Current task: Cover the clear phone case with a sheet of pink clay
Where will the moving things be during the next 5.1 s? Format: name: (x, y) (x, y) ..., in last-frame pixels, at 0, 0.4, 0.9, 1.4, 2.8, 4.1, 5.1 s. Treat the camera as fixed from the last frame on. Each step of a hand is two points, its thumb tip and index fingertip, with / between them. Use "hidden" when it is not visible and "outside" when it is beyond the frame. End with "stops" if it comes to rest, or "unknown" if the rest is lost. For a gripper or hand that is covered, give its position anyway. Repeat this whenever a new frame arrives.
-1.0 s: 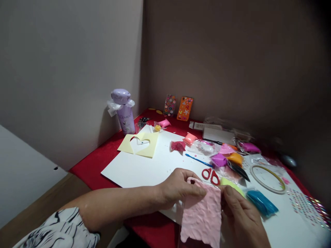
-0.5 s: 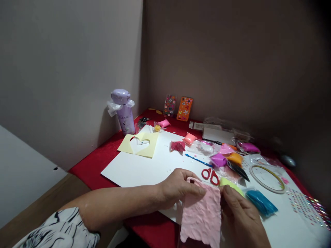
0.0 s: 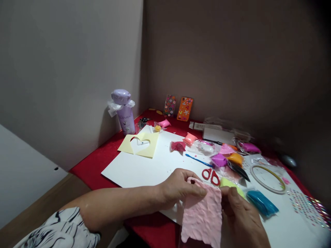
clear phone case covered with pink clay: (202, 220) (206, 215) (207, 217) (207, 217) (207, 213) (207, 212) (212, 208)
left hand: (213, 194)/(204, 189) (212, 190)/(205, 180) (215, 197)/(209, 181) (215, 196)/(208, 180) (203, 174)/(200, 173) (203, 183)/(200, 173) (208, 182)/(201, 179)
right hand: (224, 191)/(213, 192) (216, 197)/(213, 189) (221, 196)/(218, 191) (221, 194)/(218, 193) (219, 194)/(219, 194) (218, 193)/(216, 191) (224, 190)/(224, 190)

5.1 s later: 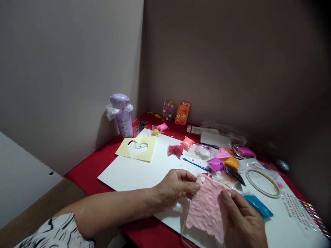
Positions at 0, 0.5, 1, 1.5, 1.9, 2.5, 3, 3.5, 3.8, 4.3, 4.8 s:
clear phone case covered with pink clay: (207, 213) (207, 214) (205, 216) (210, 215) (208, 210) (203, 207) (201, 202) (201, 203) (201, 206) (202, 208) (200, 213)
left hand: (204, 187)/(197, 183) (205, 185)/(196, 184) (200, 188)/(195, 187) (203, 191)/(198, 187) (203, 190)/(199, 187) (202, 189)/(199, 186) (200, 185)/(199, 182) (201, 186)/(202, 184) (204, 189)/(202, 186) (203, 189)/(203, 188) (205, 194)/(205, 191)
right hand: (219, 195)/(220, 195) (219, 197)/(219, 198) (214, 198)/(215, 197) (220, 192)/(219, 194) (227, 193)/(223, 183) (208, 199)/(207, 185) (206, 195)/(202, 178) (206, 196)/(203, 182) (206, 195)/(203, 183) (208, 197)/(205, 185) (212, 200)/(210, 188)

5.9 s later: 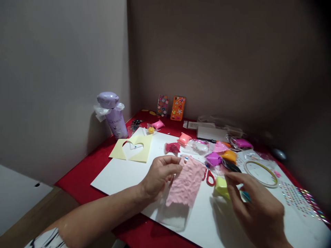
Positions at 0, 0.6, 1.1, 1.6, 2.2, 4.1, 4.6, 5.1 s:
clear phone case covered with pink clay: (184, 189) (168, 159) (158, 156) (191, 191) (214, 225) (208, 232) (212, 233) (213, 237)
blue plastic sculpting tool: (192, 161) (192, 161) (187, 168) (312, 230) outside hidden outside (243, 246)
left hand: (186, 168)/(186, 165) (164, 140)/(164, 137) (153, 136)/(153, 134) (185, 162)/(187, 157) (212, 197)/(210, 188) (207, 205)/(209, 197) (208, 209)/(209, 199) (210, 214)/(210, 203)
right hand: (226, 184)/(226, 176) (198, 167)/(200, 167) (190, 169)/(194, 166) (257, 188)/(256, 183) (243, 214)/(247, 218) unknown

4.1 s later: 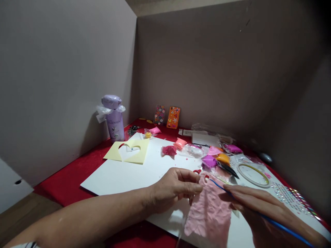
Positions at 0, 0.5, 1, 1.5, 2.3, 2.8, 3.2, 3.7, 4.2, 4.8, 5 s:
blue plastic sculpting tool: hidden (250, 215) (242, 216) (251, 217) (244, 217) (246, 217) (246, 218) (259, 219) stops
left hand: (206, 189)/(207, 185) (207, 192)/(207, 186) (209, 195)/(208, 189) (209, 194)/(208, 189) (209, 194)/(209, 189) (210, 194)/(209, 189) (210, 194)/(209, 189) (212, 194)/(208, 190) (211, 197)/(210, 192) stops

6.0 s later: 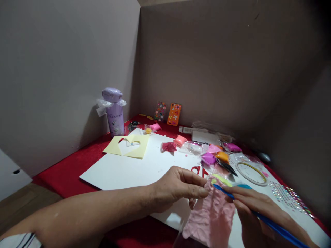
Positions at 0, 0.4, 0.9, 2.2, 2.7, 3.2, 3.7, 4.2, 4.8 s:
blue plastic sculpting tool: (259, 216) (261, 217) hidden (262, 216) (259, 218) (258, 218) (253, 220) (245, 217) (253, 216)

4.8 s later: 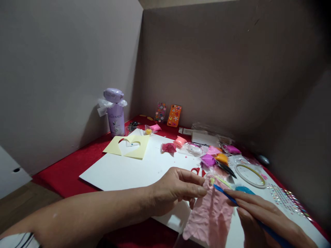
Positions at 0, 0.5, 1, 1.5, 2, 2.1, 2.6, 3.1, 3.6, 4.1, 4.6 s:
blue plastic sculpting tool: (252, 218) (252, 217) (255, 218) (256, 217) (256, 216) (254, 215) (256, 215) (258, 216) (269, 215) (270, 210) (271, 206)
left hand: (212, 193)/(211, 188) (213, 193)/(213, 189) (213, 194)/(214, 189) (212, 194)/(211, 190) (212, 195)/(211, 189) (212, 195)/(211, 190) (212, 195)/(211, 189) (210, 196)/(211, 190) (208, 196)/(210, 188) (206, 197)/(208, 189) (206, 196)/(208, 189)
right hand: (234, 209)/(230, 202) (237, 211)/(231, 204) (237, 209)/(232, 201) (239, 210)/(237, 202) (240, 210)/(237, 204) (239, 210)/(236, 203) (240, 209)/(238, 203) (241, 208)/(237, 202) (247, 205)/(246, 202) unknown

